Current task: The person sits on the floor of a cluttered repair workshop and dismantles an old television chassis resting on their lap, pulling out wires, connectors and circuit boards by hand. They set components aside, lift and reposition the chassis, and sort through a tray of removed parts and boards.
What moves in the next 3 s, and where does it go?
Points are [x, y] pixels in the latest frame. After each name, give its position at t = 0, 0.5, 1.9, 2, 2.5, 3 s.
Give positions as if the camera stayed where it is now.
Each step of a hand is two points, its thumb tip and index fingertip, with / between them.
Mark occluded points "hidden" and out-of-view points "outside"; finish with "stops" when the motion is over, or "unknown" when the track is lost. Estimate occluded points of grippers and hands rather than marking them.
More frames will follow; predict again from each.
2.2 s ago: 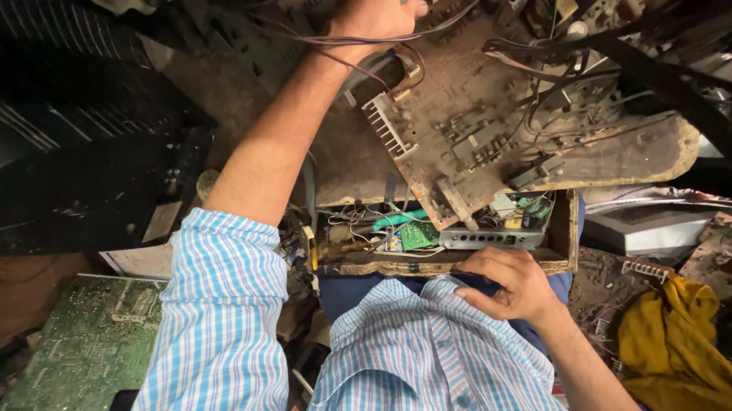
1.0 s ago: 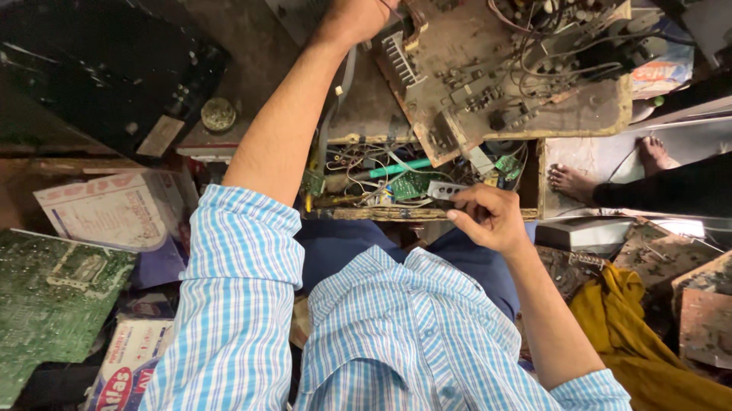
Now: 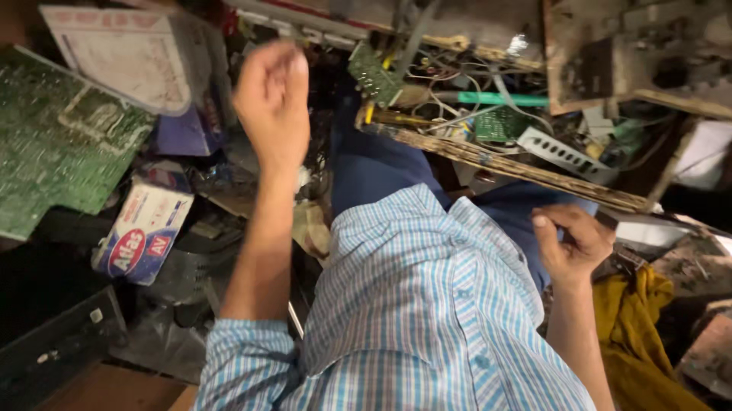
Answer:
small green circuit board with grey ribbon cables: [375, 74] [384, 67] outside stops
wooden drawer of parts and tools: [515, 131] [515, 131] [463, 94] [446, 116] hidden hidden
left hand: [307, 60]/[296, 43] [415, 84]/[367, 38] [377, 41]/[370, 10] [343, 47]/[343, 22] [325, 114]/[330, 99] [353, 112]/[354, 96]
right hand: [539, 211]/[544, 213] [520, 187]/[526, 185] outside/[719, 77] [709, 85]/[671, 93] [667, 132]/[659, 124] outside

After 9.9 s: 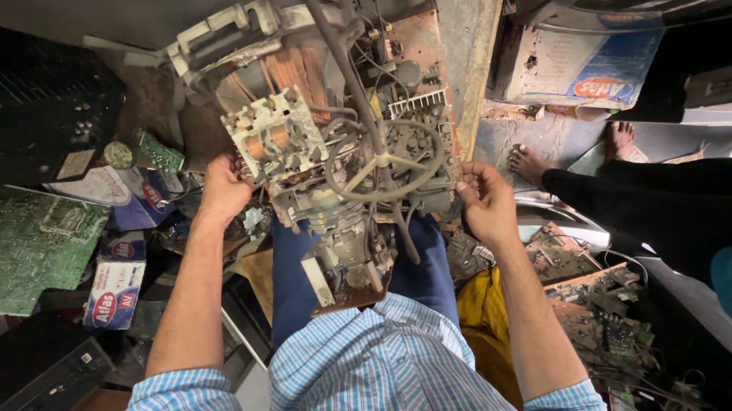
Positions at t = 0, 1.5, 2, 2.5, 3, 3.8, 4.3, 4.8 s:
large dusty brown TV circuit board with heat sink: [395, 137] [373, 124] [413, 94] [412, 89] [372, 89] [419, 91] stops
left hand: [254, 180]/[257, 155] [304, 163]/[292, 143] [331, 136]/[315, 113] [331, 125]/[318, 105] [305, 126]/[299, 110] [254, 189]/[233, 161] [259, 194]/[250, 189] [270, 194]/[253, 191]
right hand: [458, 186]/[460, 171] [507, 141]/[505, 125] [565, 91]/[554, 79] [574, 89]/[564, 75] [533, 100]/[531, 84] [509, 30]/[511, 17] outside [449, 5]/outside

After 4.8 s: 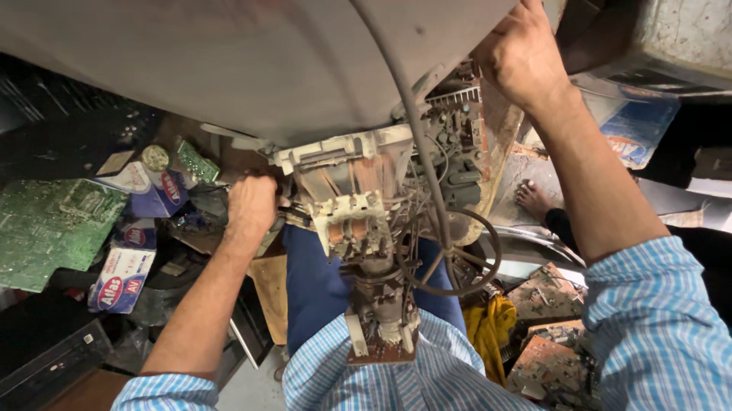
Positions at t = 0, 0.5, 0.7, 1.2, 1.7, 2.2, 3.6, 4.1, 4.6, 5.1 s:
small green circuit board with grey ribbon cables: [198, 160] [198, 160] [198, 160] [198, 160] [198, 160] [198, 160] [198, 160] [198, 160] [195, 139] hidden
left hand: [286, 200]/[269, 195] [278, 198]/[270, 196] [270, 195]/[270, 194] [274, 195]/[271, 193] [280, 195]/[275, 192] [290, 198]/[276, 191] [330, 162]/[312, 136] [315, 117]/[256, 69] [263, 72]/[258, 66] unknown
right hand: [484, 56]/[475, 48] [480, 60]/[478, 48] [478, 57]/[476, 44] [459, 52]/[451, 35] [464, 54]/[457, 37] [470, 46]/[458, 33] [616, 162]/[635, 149] [542, 285]/[569, 282] [362, 198]/[357, 178] [349, 166]/[340, 153]

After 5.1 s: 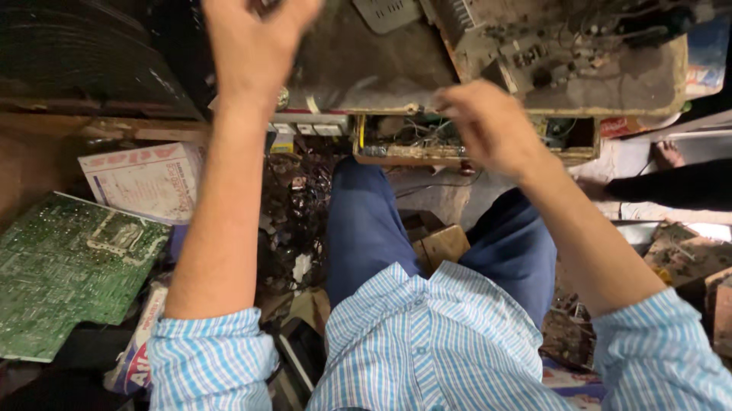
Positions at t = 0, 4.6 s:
right hand: [457, 114]/[449, 100] [638, 191]/[640, 188]

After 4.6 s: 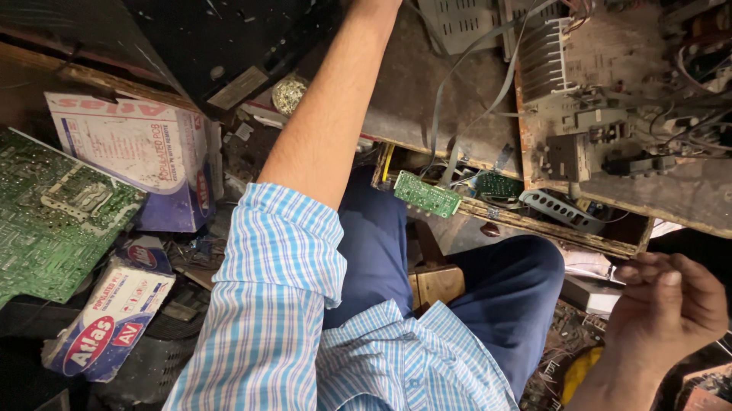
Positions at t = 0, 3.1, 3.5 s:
right hand: [665, 278]/[667, 275] [659, 263]/[662, 254] [662, 279]/[665, 267]

